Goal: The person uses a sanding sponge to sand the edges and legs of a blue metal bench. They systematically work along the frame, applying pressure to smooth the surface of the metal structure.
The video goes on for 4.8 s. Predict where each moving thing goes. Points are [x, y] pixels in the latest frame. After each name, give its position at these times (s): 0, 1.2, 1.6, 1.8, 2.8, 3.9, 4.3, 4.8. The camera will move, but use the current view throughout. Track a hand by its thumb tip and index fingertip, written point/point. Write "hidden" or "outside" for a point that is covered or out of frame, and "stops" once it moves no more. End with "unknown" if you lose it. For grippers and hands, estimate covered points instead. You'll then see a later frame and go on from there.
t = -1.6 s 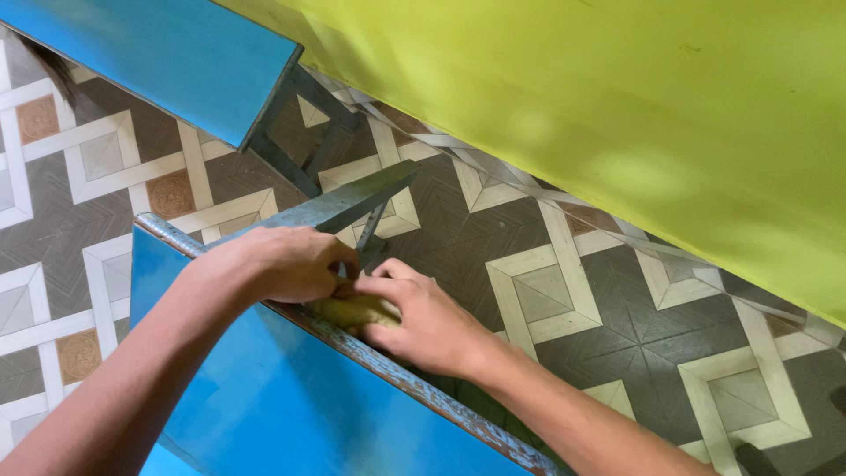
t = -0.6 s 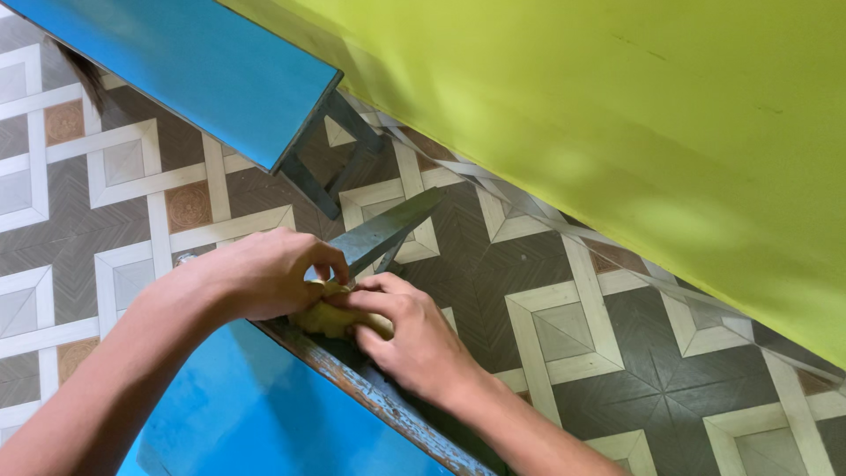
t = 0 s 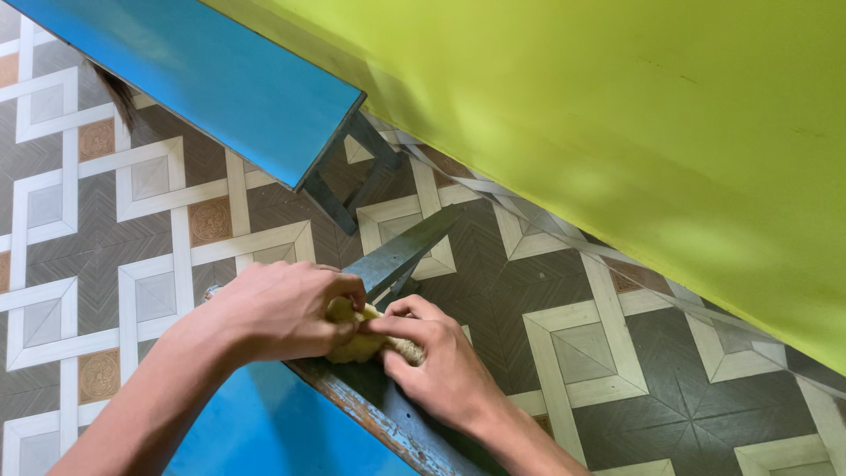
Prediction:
yellow sponge: [362, 337] [394, 305] [357, 302] [390, 264] [354, 304] [349, 322] [344, 312] [377, 259]
left hand: [362, 337]/[350, 314] [371, 306]/[382, 287] [331, 317]/[356, 287] [368, 273]/[385, 253] [329, 320]/[350, 289] [310, 336]/[336, 300] [305, 331]/[327, 301] [367, 267]/[360, 251]
right hand: [387, 356]/[372, 327] [390, 321]/[378, 294] [371, 321]/[370, 287] [403, 275]/[399, 251] [370, 324]/[366, 298] [364, 350]/[349, 318] [352, 331]/[337, 299] [385, 266]/[374, 244]

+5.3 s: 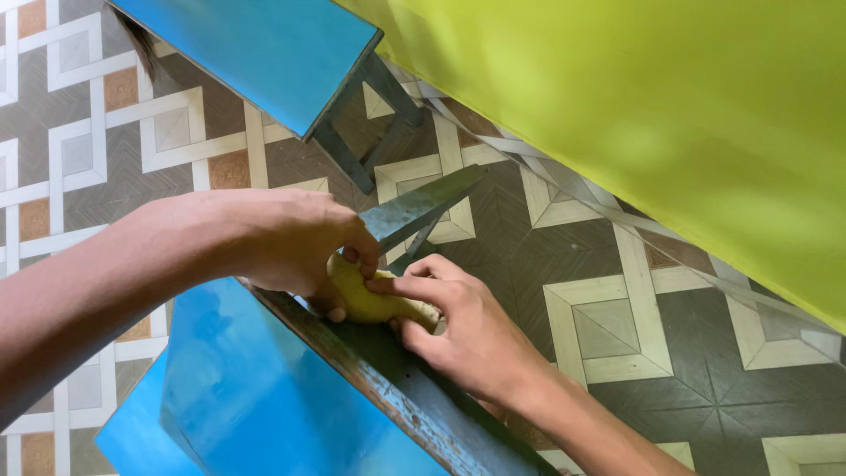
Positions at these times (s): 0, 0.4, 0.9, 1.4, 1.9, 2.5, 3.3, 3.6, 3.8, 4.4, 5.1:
yellow sponge: [373, 300] [454, 385] [418, 344] outside [543, 446] outside outside outside outside outside outside
left hand: [331, 323]/[365, 278] [416, 404]/[446, 360] [395, 358]/[428, 320] outside/[567, 444] [507, 435]/[538, 405] outside/[548, 475] outside outside [614, 470]/[639, 445] outside/[655, 465] outside
right hand: [404, 328]/[385, 285] [486, 407]/[453, 368] [444, 380]/[434, 330] outside/[579, 463] outside/[557, 426] outside outside outside outside/[664, 454] outside outside

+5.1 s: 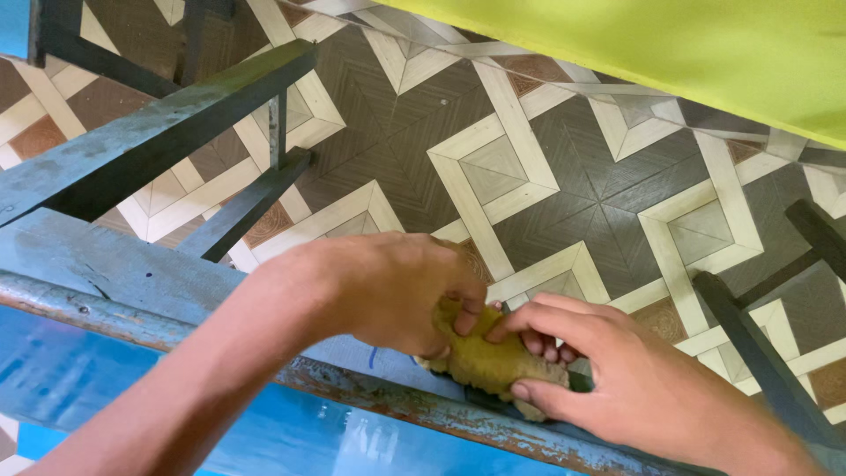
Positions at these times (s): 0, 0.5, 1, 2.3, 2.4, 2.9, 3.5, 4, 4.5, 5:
yellow sponge: [489, 358] [728, 449] [703, 445] [264, 301] [230, 288] [116, 302] [41, 244] [117, 181] [216, 122] [166, 211]
left hand: [437, 365]/[460, 334] [665, 429]/[674, 417] [663, 422]/[666, 411] [207, 319]/[231, 266] [172, 296]/[200, 252] [55, 292]/[89, 288] outside/[35, 227] [89, 204]/[114, 158] [235, 140]/[197, 115] [107, 232]/[157, 195]
right hand: [515, 398]/[509, 342] [719, 458]/[694, 415] [719, 461]/[690, 412] [291, 336]/[275, 282] [255, 322]/[242, 269] [153, 330]/[130, 280] [96, 250]/[61, 209] [152, 190]/[120, 151] [241, 125]/[200, 96] [204, 220]/[185, 178]

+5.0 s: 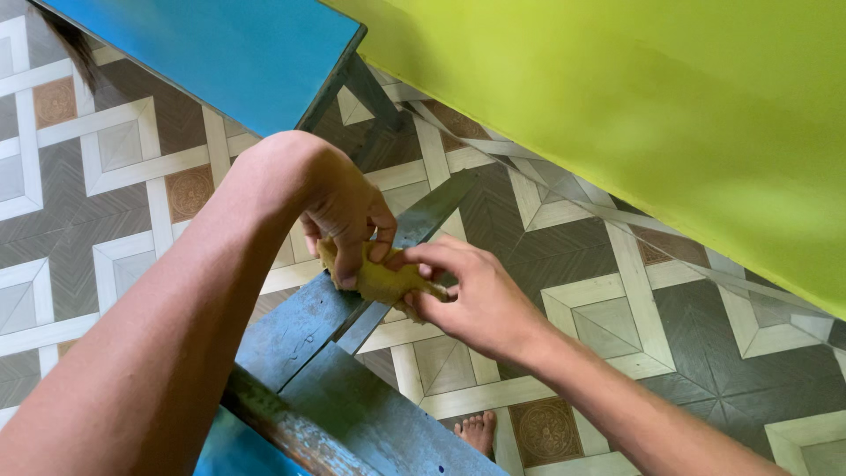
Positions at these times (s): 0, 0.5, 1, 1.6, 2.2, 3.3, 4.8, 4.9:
yellow sponge: [382, 279] [428, 232] [429, 272] outside outside outside outside outside
left hand: [342, 287]/[370, 262] [395, 238]/[420, 214] [391, 280]/[416, 252] outside outside outside outside outside
right hand: [413, 295]/[403, 257] [447, 238]/[435, 212] [449, 284]/[435, 253] outside outside outside outside outside

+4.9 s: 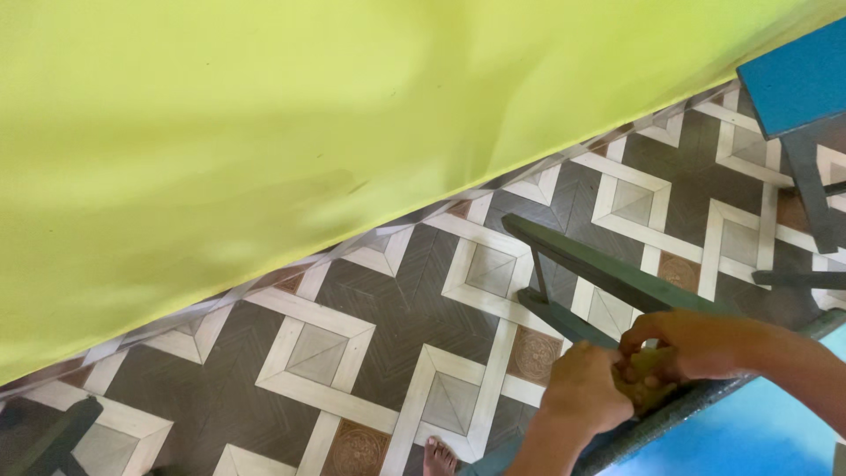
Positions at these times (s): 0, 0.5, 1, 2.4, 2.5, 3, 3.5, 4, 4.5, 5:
yellow sponge: [645, 374] [623, 336] [680, 347] [626, 280] [630, 278] [671, 294] [633, 282] [663, 288] [621, 277] [609, 273]
left hand: [627, 406]/[622, 374] [611, 356]/[606, 341] [653, 362]/[652, 337] [608, 281]/[616, 262] [611, 281]/[616, 262] [659, 306]/[656, 277] [620, 283]/[617, 266] [649, 301]/[642, 276] [608, 282]/[598, 261] [595, 280]/[589, 260]
right hand: [638, 376]/[615, 361] [637, 332]/[612, 319] [699, 350]/[682, 336] [631, 287]/[612, 249] [636, 286]/[618, 249] [657, 299]/[642, 286] [647, 283]/[629, 269] [676, 290]/[663, 276] [634, 283]/[619, 272] [622, 277]/[612, 264]

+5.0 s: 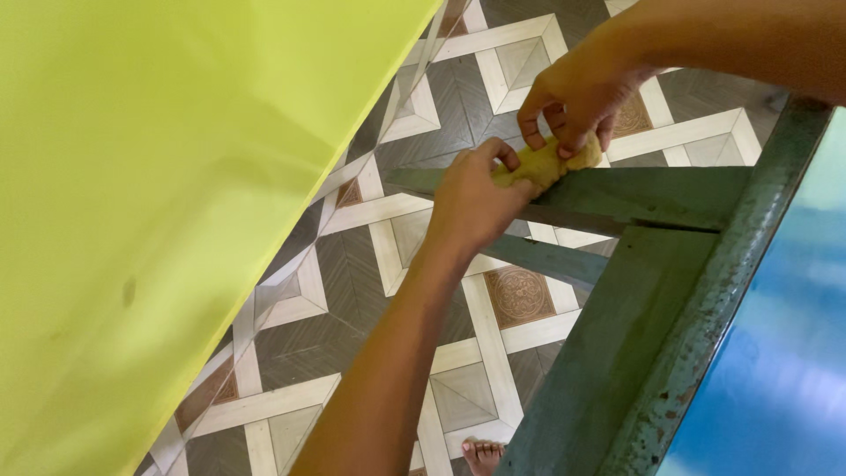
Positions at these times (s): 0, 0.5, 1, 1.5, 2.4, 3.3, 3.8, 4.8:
yellow sponge: [545, 164] [677, 156] [538, 184] [548, 167] [565, 177] [586, 227] [553, 229] [588, 220]
left hand: [528, 186]/[512, 164] [645, 203]/[623, 161] [516, 200]/[502, 183] [533, 194]/[515, 173] [540, 194]/[530, 174] [557, 261]/[548, 228] [527, 241]/[526, 214] [550, 237]/[559, 203]
right hand: [563, 159]/[546, 149] [618, 171]/[594, 160] [557, 180]/[528, 166] [565, 158]/[528, 164] [594, 175]/[553, 165] [625, 225]/[566, 204] [588, 232]/[539, 210] [616, 228]/[573, 193]

